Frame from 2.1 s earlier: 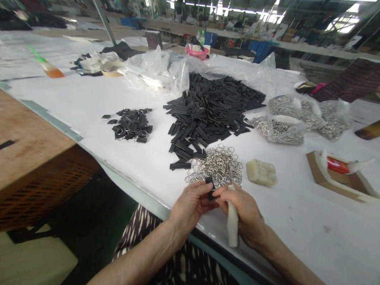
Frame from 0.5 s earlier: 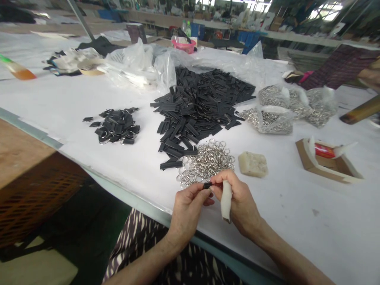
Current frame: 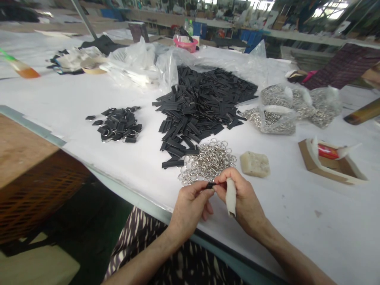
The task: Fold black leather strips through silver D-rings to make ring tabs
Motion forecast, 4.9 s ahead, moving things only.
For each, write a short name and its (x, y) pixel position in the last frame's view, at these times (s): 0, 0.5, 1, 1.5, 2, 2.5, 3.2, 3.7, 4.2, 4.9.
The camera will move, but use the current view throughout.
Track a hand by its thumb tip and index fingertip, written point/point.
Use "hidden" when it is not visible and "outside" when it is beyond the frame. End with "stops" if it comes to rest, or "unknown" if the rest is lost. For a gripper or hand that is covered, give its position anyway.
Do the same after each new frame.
white-handled awl: (231, 196) (230, 195) (229, 195) (229, 195) (263, 182) (307, 161) (286, 160) (294, 161) (280, 177) (265, 178)
black leather tab with D-ring: (211, 185) (211, 185) (210, 186) (210, 187) (206, 186) (208, 180) (209, 181) (209, 183) (214, 186) (216, 191)
left hand: (214, 190)/(220, 192) (216, 190)/(221, 192) (215, 190)/(218, 194) (217, 191)/(217, 193) (211, 187)/(213, 192) (215, 183)/(212, 187) (216, 183)/(213, 187) (214, 183)/(215, 187) (218, 188)/(217, 194) (220, 193)/(219, 198)
right hand: (217, 187)/(221, 187) (217, 187)/(220, 186) (217, 187)/(219, 187) (218, 188)/(220, 189) (239, 175)/(242, 174) (276, 154)/(279, 164) (265, 158)/(267, 165) (268, 158)/(272, 166) (249, 173)/(254, 182) (236, 178)/(242, 186)

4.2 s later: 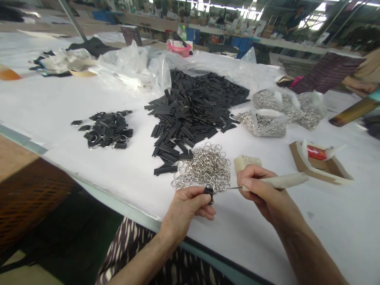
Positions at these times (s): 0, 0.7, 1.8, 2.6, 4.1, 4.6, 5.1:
white-handled awl: (273, 183) (259, 184) (271, 174) (270, 179) (227, 199) (213, 199) (236, 192)
black leather tab with D-ring: (209, 193) (210, 199) (207, 203) (201, 197) hidden hidden hidden
black leather strip: (165, 170) (165, 170) (165, 170) (165, 170) (170, 164) (162, 166) (190, 191)
silver D-ring: hidden hidden hidden hidden hidden (205, 190) (215, 188)
left hand: (212, 196)/(212, 202) (214, 200)/(214, 206) (209, 204)/(209, 212) (203, 196)/(205, 202) (166, 171)/(170, 172) (163, 169)/(168, 169) (193, 185)/(192, 186)
right hand: (243, 180)/(248, 189) (231, 185)/(236, 193) (245, 175)/(248, 179) (245, 178)/(243, 173) (218, 187)/(216, 190) (210, 191)/(206, 195) (216, 185)/(219, 183)

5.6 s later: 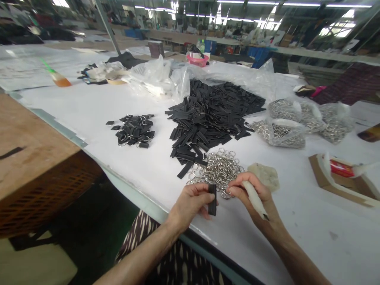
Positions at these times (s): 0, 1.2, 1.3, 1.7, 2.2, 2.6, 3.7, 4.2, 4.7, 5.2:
white-handled awl: (254, 199) (252, 198) (251, 208) (230, 218) (239, 216) (240, 206) (239, 208) (243, 206) (240, 207) (238, 207)
black leather strip: (212, 199) (221, 198) (219, 195) (213, 189) (213, 189) (217, 189) (219, 195) stops
silver D-ring: (227, 192) (227, 192) (224, 191) (214, 190) (216, 191) (220, 192) hidden hidden hidden hidden
left hand: (215, 196)/(217, 199) (225, 200)/(222, 185) (222, 196)/(219, 185) (215, 196)/(214, 186) (219, 192)/(213, 189) (219, 192)/(219, 190) (222, 198)/(226, 199) (225, 200)/(230, 200) (222, 199)/(225, 202) (222, 199)/(225, 202)
right hand: (231, 189)/(235, 187) (236, 188)/(236, 188) (234, 193)/(231, 190) (224, 202)/(219, 210) (222, 201)/(225, 199) (224, 197)/(229, 194) (226, 199)/(228, 196) (227, 197)/(230, 193) stops

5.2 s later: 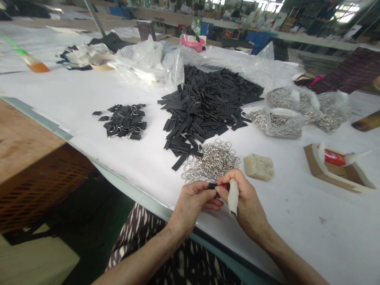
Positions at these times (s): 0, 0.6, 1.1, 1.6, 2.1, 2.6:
white-handled awl: (233, 198) (232, 196) (264, 190) (313, 170) (296, 165) (296, 165)
left hand: (217, 190)/(221, 193) (219, 189)/(222, 193) (215, 186)/(216, 191) (216, 183)/(215, 186) (223, 185)/(221, 190) (222, 186)/(221, 191)
right hand: (220, 187)/(223, 186) (220, 187)/(223, 187) (239, 179)/(241, 177) (282, 159)/(284, 167) (274, 164)/(276, 167) (274, 163)/(276, 168)

